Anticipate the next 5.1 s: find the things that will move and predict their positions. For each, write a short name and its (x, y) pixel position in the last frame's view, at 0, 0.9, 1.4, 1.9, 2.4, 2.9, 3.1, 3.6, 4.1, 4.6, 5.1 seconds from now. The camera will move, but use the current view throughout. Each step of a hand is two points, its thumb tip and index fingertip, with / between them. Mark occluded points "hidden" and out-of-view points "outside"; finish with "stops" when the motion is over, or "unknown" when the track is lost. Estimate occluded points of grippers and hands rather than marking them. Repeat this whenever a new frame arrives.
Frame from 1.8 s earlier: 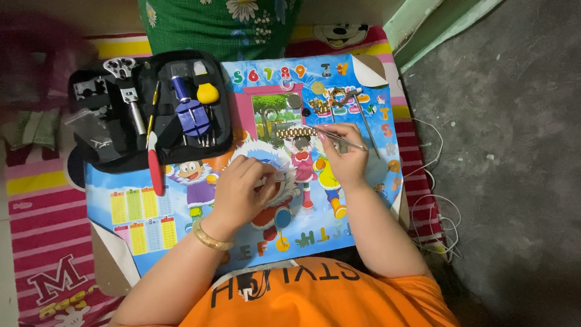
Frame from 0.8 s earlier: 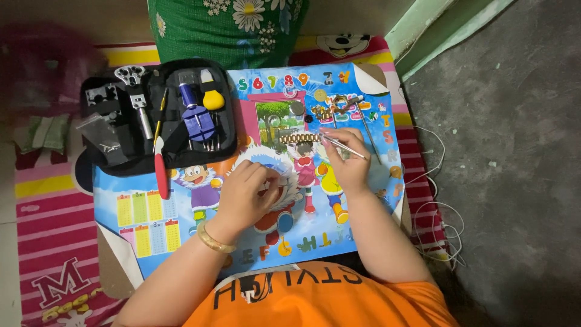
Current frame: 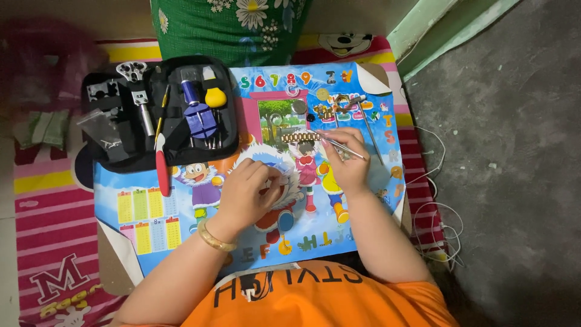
right hand: (323, 140)/(325, 136) (329, 138)/(330, 142) (331, 134)/(329, 133) (333, 133)/(330, 125) (331, 135)/(328, 125) (333, 134)/(330, 127) (330, 135)/(330, 128) (327, 135)/(329, 126) (329, 135)/(328, 126) (330, 133)/(329, 121) (334, 133)/(331, 119)

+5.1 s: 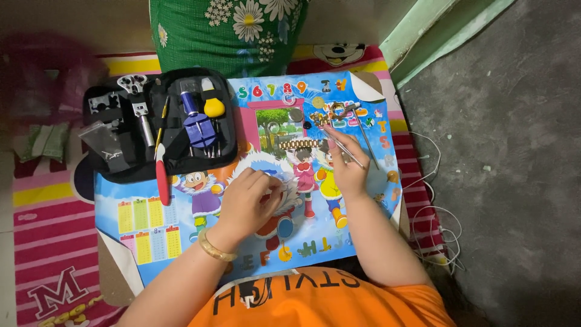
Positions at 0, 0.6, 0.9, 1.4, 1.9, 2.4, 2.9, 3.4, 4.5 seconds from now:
metal tweezers: (342, 148) (340, 147) (344, 149) (351, 150) (352, 150) (333, 154) (312, 161) (311, 161) (325, 163)
right hand: (331, 139)/(327, 126) (328, 140)/(325, 130) (330, 140)/(327, 135) (336, 139)/(335, 143) (339, 140)/(339, 144) (314, 147)/(317, 148) (298, 159)/(298, 155) (300, 160)/(297, 156) (312, 163)/(310, 162)

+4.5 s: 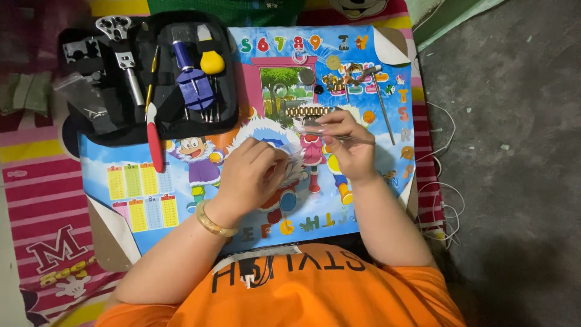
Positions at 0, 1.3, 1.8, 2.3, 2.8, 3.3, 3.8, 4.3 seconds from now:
metal tweezers: (337, 136) (318, 134) (319, 133) (335, 132) (339, 136) (324, 144) (312, 152) (343, 137)
small clear plastic bag: (290, 163) (289, 162) (289, 163) (289, 161) (288, 158) (263, 134) (271, 138) (282, 157)
left hand: (281, 162)/(283, 160) (282, 163)/(283, 160) (282, 161)/(284, 160) (282, 160)/(283, 159) (278, 159)/(280, 157) (254, 140)/(260, 138) (260, 146)/(264, 145) (274, 155)/(277, 153)
right hand: (322, 135)/(320, 133) (303, 130)/(303, 126) (302, 128)/(300, 126) (319, 129)/(316, 128) (322, 138)/(317, 138) (307, 149)/(305, 146) (298, 156)/(297, 155) (332, 136)/(328, 139)

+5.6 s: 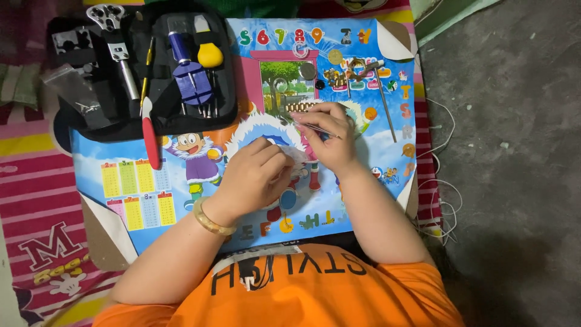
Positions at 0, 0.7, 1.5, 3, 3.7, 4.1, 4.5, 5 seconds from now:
metal tweezers: (316, 128) (314, 129) (355, 121) (320, 127) (318, 126) (318, 126) (323, 126) (342, 131)
left hand: (289, 167)/(290, 167) (290, 165)/(289, 165) (280, 158)/(281, 158) (285, 162)/(286, 161) (286, 163)/(287, 162) (285, 164)/(288, 162) (288, 165)/(288, 163) (282, 159)/(283, 158)
right hand: (298, 124)/(298, 122) (296, 125)/(297, 125) (340, 113)/(338, 117) (302, 125)/(302, 121) (300, 123)/(298, 120) (301, 123)/(298, 120) (305, 121)/(302, 120) (325, 129)/(323, 130)

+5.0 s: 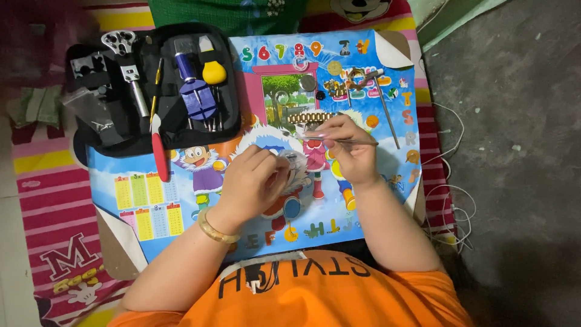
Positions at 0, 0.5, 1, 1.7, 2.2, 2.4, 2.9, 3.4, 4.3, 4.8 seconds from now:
metal tweezers: (340, 140) (330, 151) (328, 137) (319, 139) (317, 139) (331, 138) (331, 149) (321, 141) (322, 139) (333, 133)
right hand: (323, 139)/(321, 140) (317, 151)/(315, 152) (307, 136)/(307, 134) (301, 136)/(299, 135) (300, 135)/(298, 136) (308, 134)/(306, 134) (314, 151)/(314, 151) (301, 140)/(302, 137) (306, 135)/(303, 133) (321, 132)/(319, 131)

